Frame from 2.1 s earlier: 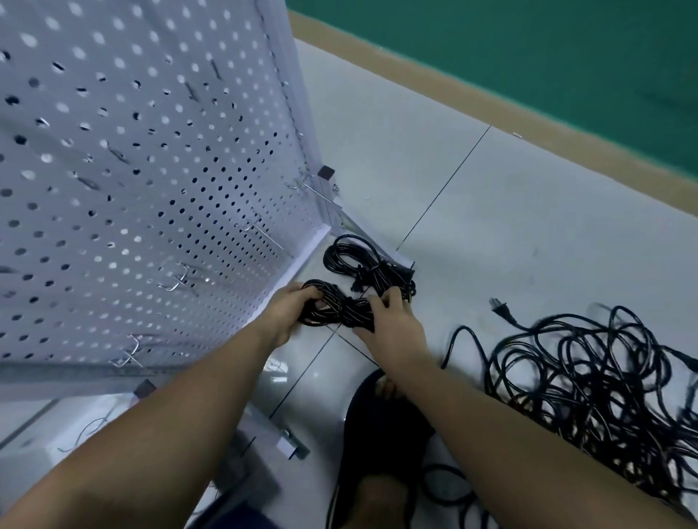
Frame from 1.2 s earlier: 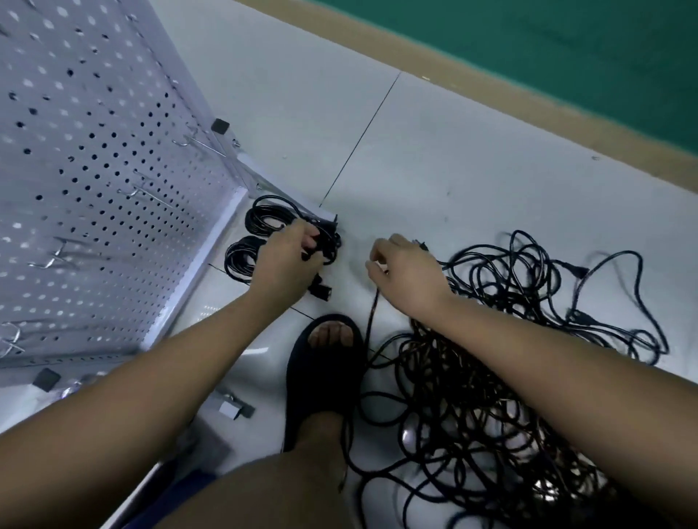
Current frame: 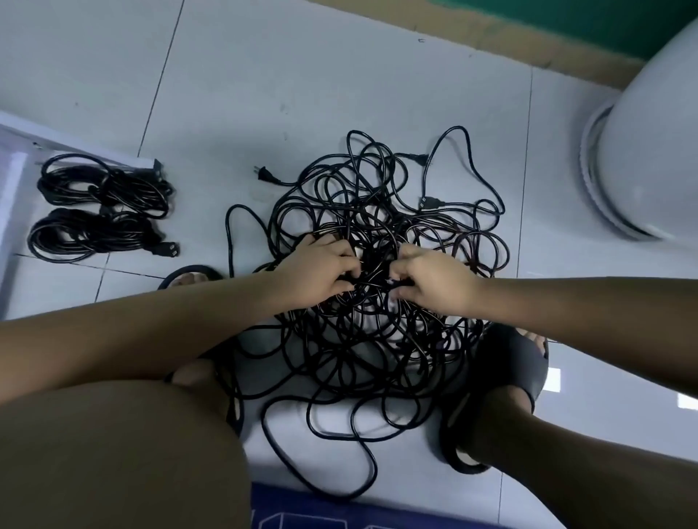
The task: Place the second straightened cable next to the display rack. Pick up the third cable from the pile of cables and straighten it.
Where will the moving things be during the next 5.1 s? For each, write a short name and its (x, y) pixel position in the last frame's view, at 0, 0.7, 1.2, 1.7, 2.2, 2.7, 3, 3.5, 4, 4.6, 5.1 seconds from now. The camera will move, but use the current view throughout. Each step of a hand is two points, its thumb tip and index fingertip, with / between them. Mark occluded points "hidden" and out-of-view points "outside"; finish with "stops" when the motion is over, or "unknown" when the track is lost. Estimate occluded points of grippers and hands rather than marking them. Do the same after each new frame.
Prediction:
black power cable: hidden hidden hidden hidden (434, 326) (440, 310) (467, 284) outside hidden hidden hidden
left hand: (352, 285)/(355, 274) (351, 284)/(354, 271) (358, 283)/(345, 289) (372, 239)/(362, 247) (370, 261)/(375, 250) (388, 293)/(399, 288) (433, 284)/(442, 279) (666, 218)/(678, 175) unknown
right hand: (392, 295)/(403, 288) (489, 216)/(495, 226) (440, 347)/(442, 328) (463, 269)/(462, 264) (454, 347)/(447, 345) (467, 322)/(459, 328) (493, 291)/(491, 295) outside unknown

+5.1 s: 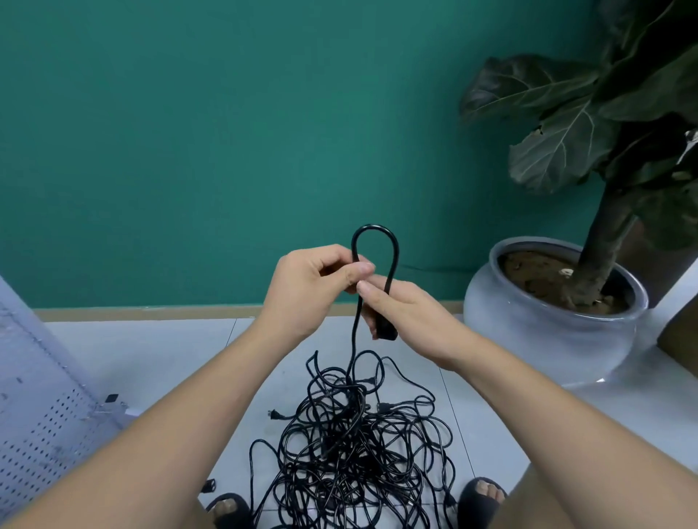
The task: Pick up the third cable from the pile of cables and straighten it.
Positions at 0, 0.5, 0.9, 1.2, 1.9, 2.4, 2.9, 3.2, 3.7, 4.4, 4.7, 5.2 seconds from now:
black power cable: (365, 262) (382, 269) (411, 260) (421, 258) (444, 261) (441, 266) (435, 260) (442, 255) (394, 277) (410, 266) (436, 258) (421, 296)
left hand: (364, 267)/(364, 277) (357, 265)/(365, 285) (352, 391)/(355, 370) (352, 327)/(344, 337) (368, 364)/(355, 365) (351, 318)/(336, 335) (374, 397)/(375, 369) (396, 378)/(394, 383) (363, 257)/(381, 274) (361, 264)/(365, 270) (421, 374)/(426, 387) (373, 361)/(336, 351)
right hand: (363, 281)/(351, 301) (363, 264)/(367, 307) (391, 244)/(392, 282) (406, 238)/(411, 278) (429, 236)/(430, 277) (427, 244)/(429, 283) (418, 237)/(418, 277) (429, 233)/(426, 271) (374, 271)/(381, 303) (388, 267)/(387, 298) (415, 239)/(412, 270) (394, 273)/(403, 315)

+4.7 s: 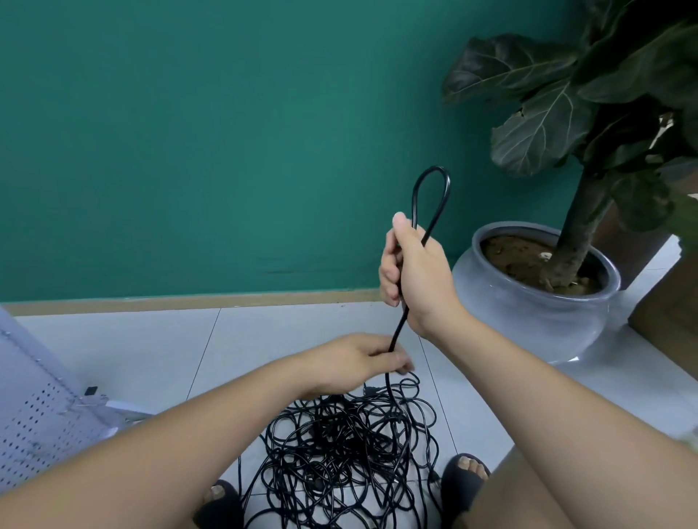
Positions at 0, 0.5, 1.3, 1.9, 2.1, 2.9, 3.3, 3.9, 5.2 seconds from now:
black power cable: (418, 240) (403, 278) (364, 296) (348, 283) (344, 286) (380, 254) (392, 251) (372, 321) (322, 289)
left hand: (403, 354)/(408, 367) (356, 343)/(320, 335) (354, 261)/(338, 285) (336, 224)/(328, 256) (342, 233)/(328, 242) (353, 297)/(358, 316) (382, 352)/(377, 359) (350, 307)/(333, 299) (331, 238)/(328, 274)
right hand: (396, 220)/(394, 252) (375, 255)/(385, 296) (360, 301)/(388, 314) (318, 290)/(338, 288) (314, 296)/(325, 303) (351, 248)/(365, 296) (369, 242)/(385, 278) (342, 335)/(364, 347) (317, 316)/(320, 309)

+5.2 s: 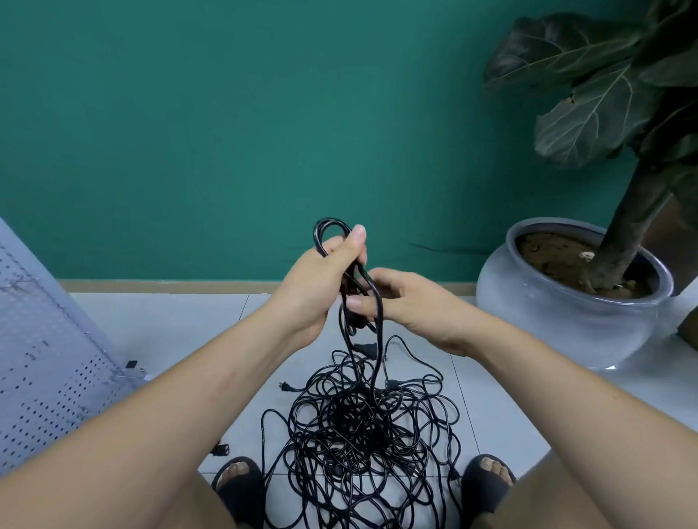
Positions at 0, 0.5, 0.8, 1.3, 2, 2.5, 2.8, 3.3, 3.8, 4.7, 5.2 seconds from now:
black power cable: (352, 278) (342, 269) (365, 272) (385, 244) (457, 220) (421, 256) (387, 280) (373, 289) (363, 289) (429, 243) (409, 255)
left hand: (365, 227)/(359, 263) (356, 218)/(353, 254) (383, 230)/(378, 262) (374, 217)/(387, 243) (435, 368)/(418, 396) (379, 274)/(369, 291) (366, 238)/(341, 255) (364, 240)/(337, 237) (370, 218)/(354, 223) (390, 314)/(389, 314) (361, 289)/(363, 289)
right hand: (347, 304)/(349, 298) (358, 278)/(353, 273) (342, 305)/(340, 266) (361, 250)/(361, 260) (428, 204)/(451, 237) (393, 248)/(430, 277) (388, 244)/(386, 301) (373, 316)/(354, 305) (334, 306)/(348, 322) (399, 245)/(407, 277) (379, 263)/(389, 296)

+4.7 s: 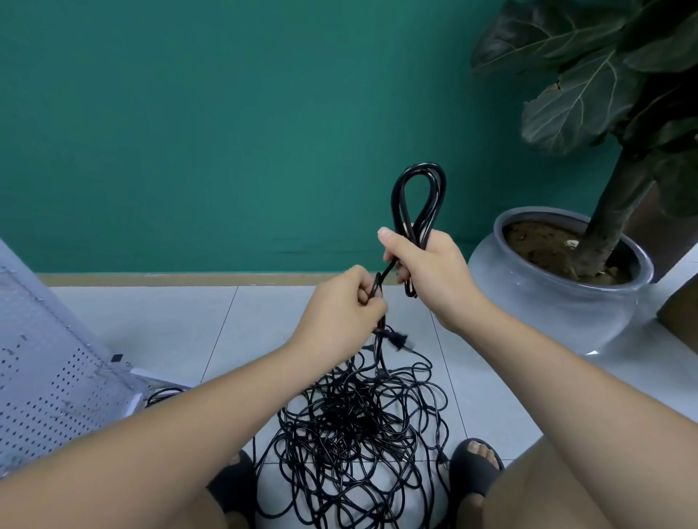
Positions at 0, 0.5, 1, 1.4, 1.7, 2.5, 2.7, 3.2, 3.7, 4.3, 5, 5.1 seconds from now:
black power cable: (414, 229) (395, 242) (433, 219) (429, 223) (451, 215) (359, 269) (358, 269) (352, 272) (364, 260) (448, 215) (394, 257) (388, 271)
left hand: (376, 301)/(375, 301) (348, 277)/(350, 277) (384, 283)/(398, 312) (422, 336)/(412, 356) (424, 358)/(407, 372) (346, 222)/(318, 230) (333, 204)/(312, 226) (331, 197)/(324, 217) (319, 190)/(343, 210) (389, 293)/(400, 338) (390, 286)/(379, 289) (378, 273)/(370, 270)
right hand: (385, 232)/(393, 264) (364, 250)/(375, 282) (400, 212)/(404, 248) (397, 212)/(416, 245) (414, 198)/(452, 234) (336, 281)/(374, 300) (340, 274)/(371, 297) (324, 301)/(346, 307) (340, 276)/(356, 291) (411, 195)/(424, 225) (368, 247)/(402, 291) (360, 248)/(386, 302)

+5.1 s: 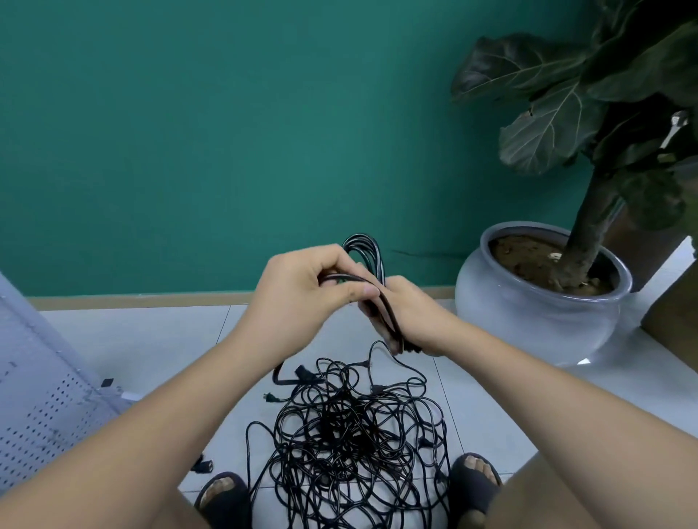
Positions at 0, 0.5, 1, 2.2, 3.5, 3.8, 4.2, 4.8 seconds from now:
black power cable: (378, 289) (372, 289) (356, 289) (414, 245) (394, 264) (397, 261) (361, 281) (333, 340)
left hand: (370, 291)/(362, 289) (350, 244)/(325, 255) (344, 228)/(334, 231) (364, 284)/(376, 300) (350, 251)/(345, 264) (321, 235)/(320, 249) (321, 288)/(313, 299) (340, 311)/(324, 303)
right hand: (352, 267)/(378, 319) (348, 273)/(364, 315) (334, 306)/(338, 314) (384, 251)/(383, 268) (359, 253)/(364, 263) (366, 247)/(379, 271) (329, 295)/(334, 299) (344, 367)/(359, 339)

